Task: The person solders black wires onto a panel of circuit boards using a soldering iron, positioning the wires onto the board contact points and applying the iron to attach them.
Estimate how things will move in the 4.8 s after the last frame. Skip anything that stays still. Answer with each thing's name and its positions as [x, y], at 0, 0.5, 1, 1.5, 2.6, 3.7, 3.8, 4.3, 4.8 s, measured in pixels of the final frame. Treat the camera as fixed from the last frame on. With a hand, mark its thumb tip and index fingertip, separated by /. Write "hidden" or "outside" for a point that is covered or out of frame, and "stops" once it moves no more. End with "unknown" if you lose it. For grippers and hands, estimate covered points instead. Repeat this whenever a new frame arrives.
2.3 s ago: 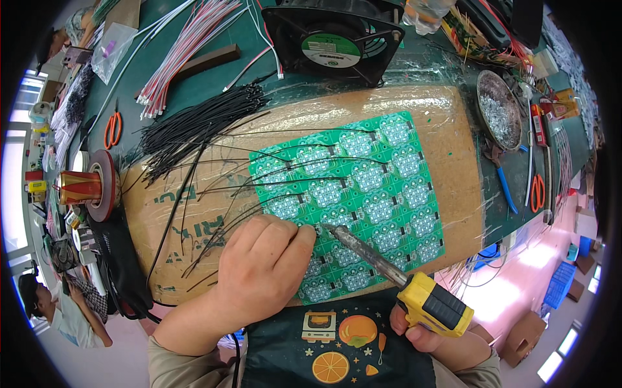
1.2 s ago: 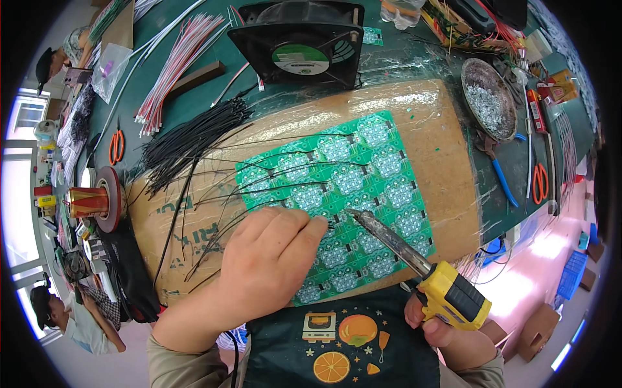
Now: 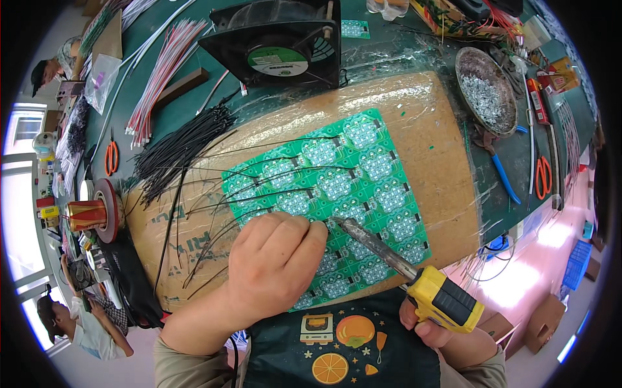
yellow soldering gun: [429, 290] [427, 287] [429, 288] [430, 286] [431, 288] [446, 283] [451, 279] [466, 268] [451, 278]
right hand: [406, 327]/[407, 313] [403, 324]/[405, 315] [407, 326]/[406, 312] [409, 326]/[407, 312] [411, 327]/[407, 314] [416, 321]/[417, 315] [428, 316]/[424, 312] [448, 315]/[435, 279] [427, 315]/[426, 301]

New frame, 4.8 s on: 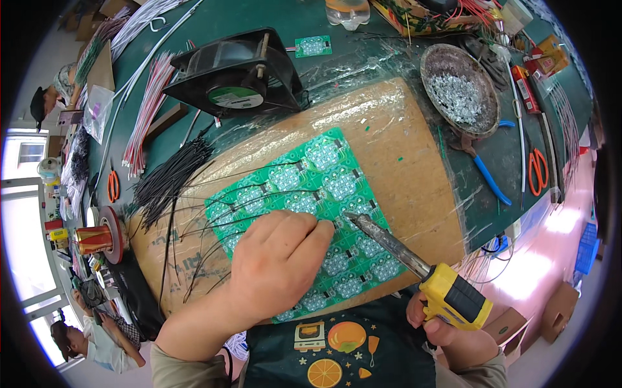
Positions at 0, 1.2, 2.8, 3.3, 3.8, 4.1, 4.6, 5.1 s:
yellow soldering gun: [440, 286] [435, 289] [433, 290] [430, 289] [441, 289] [457, 279] [446, 266] [455, 255]
thin black wire: [335, 223] [335, 223] hidden [333, 223] [334, 223] [317, 234] [288, 250] [259, 265]
right hand: [415, 324]/[415, 310] [411, 325]/[415, 321] [409, 327]/[411, 323] [408, 326]/[411, 321] [419, 325]/[417, 315] [432, 333]/[421, 291] [414, 329]/[400, 264] [428, 313]/[416, 252]

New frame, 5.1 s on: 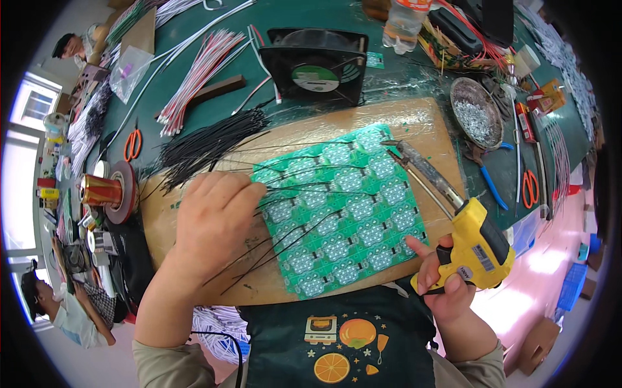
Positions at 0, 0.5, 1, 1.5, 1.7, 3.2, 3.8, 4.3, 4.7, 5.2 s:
yellow soldering gun: [472, 231] [453, 274] [412, 312] [418, 308] [416, 306] [411, 305] [427, 282] [436, 249] [433, 249] [436, 256]
thin black wire: hidden hidden [288, 264] [288, 262] [289, 262] [288, 263] [273, 270] [259, 275] [249, 280] [249, 280]
thin black wire: hidden hidden hidden hidden hidden hidden hidden hidden [225, 145] [266, 194]
left hand: [249, 199]/[259, 188] [277, 288]/[289, 280] [280, 272]/[286, 261] [279, 277]/[287, 264] [279, 277]/[287, 264] [279, 276]/[286, 264] [283, 280]/[285, 264] [269, 263]/[274, 253] [218, 152]/[212, 145] [253, 218]/[256, 207]
right hand: [454, 278]/[438, 233] [432, 323]/[418, 271] [391, 352]/[390, 334] [390, 346]/[396, 337] [392, 343]/[397, 335] [394, 339]/[395, 332] [408, 331]/[401, 279] [419, 296]/[411, 243] [417, 297]/[406, 245] [420, 308]/[404, 253]

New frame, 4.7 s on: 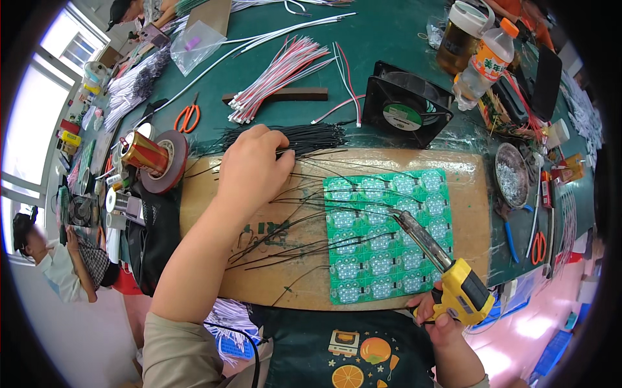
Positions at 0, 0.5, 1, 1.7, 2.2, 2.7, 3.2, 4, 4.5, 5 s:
yellow soldering gun: [457, 282] [459, 288] [434, 335] [428, 333] [427, 331] [431, 332] [429, 332] [447, 324] [451, 316] [454, 314]
thin black wire: [290, 148] [323, 203] [360, 265] [360, 265] [359, 265] [359, 264] [359, 265] [330, 275] [310, 281] [310, 281]
left hand: [285, 153]/[280, 145] [319, 224]/[330, 215] [338, 282]/[357, 265] [340, 279]/[357, 266] [339, 277]/[357, 266] [339, 278]/[358, 266] [338, 279]/[357, 267] [340, 278]/[358, 267] [310, 142]/[310, 134] [303, 148]/[312, 138]
right hand: [437, 321]/[433, 276] [440, 330]/[431, 283] [405, 364]/[405, 351] [406, 358]/[407, 358] [403, 357]/[407, 357] [407, 358]/[409, 356] [404, 358]/[408, 357] [423, 350]/[420, 342] [435, 348]/[427, 329] [438, 345]/[427, 328]

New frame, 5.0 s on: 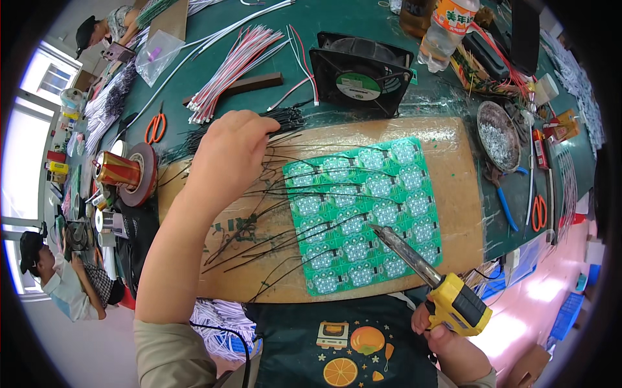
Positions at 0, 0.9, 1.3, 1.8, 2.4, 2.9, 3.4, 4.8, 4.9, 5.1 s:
yellow soldering gun: [449, 296] [483, 260] [480, 258] [443, 309] [436, 324] [435, 322] [437, 321] [434, 318] [434, 319] [441, 320]
thin black wire: [275, 129] [306, 258] [315, 275] [341, 261] [370, 244] [369, 245] [369, 245] hidden hidden [370, 244]
thin black wire: [275, 131] [304, 261] [314, 278] hidden hidden hidden hidden hidden hidden hidden
left hand: [260, 140]/[268, 127] [364, 316]/[390, 295] [381, 333]/[394, 316] [332, 263]/[356, 243] [344, 262]/[365, 246] stops
right hand: [433, 332]/[422, 313] [417, 305]/[448, 241] [410, 308]/[442, 241] [410, 342]/[411, 317] [407, 348]/[412, 346] [406, 347]/[412, 344] [410, 345]/[414, 342] [407, 345]/[412, 342] [407, 345]/[411, 342] [416, 344]/[417, 339]

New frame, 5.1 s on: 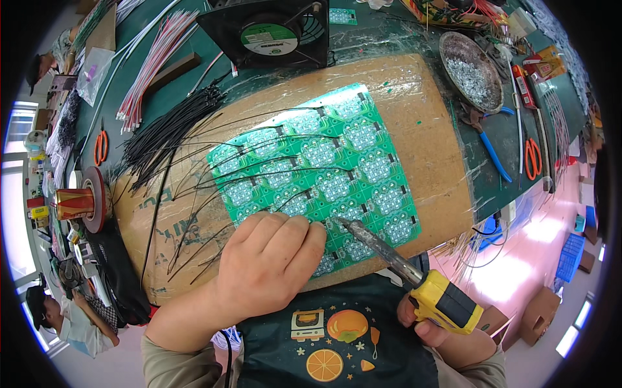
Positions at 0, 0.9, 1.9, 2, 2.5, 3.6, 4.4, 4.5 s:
yellow soldering gun: [432, 293] [463, 280] [441, 281] [439, 281] [441, 282] [452, 284] [424, 309] [420, 305]
thin black wire: [326, 223] hidden hidden hidden hidden hidden [271, 246] [271, 246]
thin black wire: hidden [353, 208] [349, 208] [349, 208] [349, 208] [317, 226] stops
left hand: [301, 248]/[318, 226] [329, 222]/[354, 211] [332, 227]/[360, 209] [332, 228]/[361, 210] [332, 226]/[361, 208] [301, 230]/[328, 215] [260, 292]/[268, 284] [259, 287]/[265, 280]
right hand: [407, 325]/[408, 317] [441, 324]/[431, 289] [417, 314]/[419, 313] [416, 314]/[418, 313] [416, 315]/[419, 312] [428, 319]/[424, 311] [397, 343]/[402, 329] [394, 340]/[402, 328]

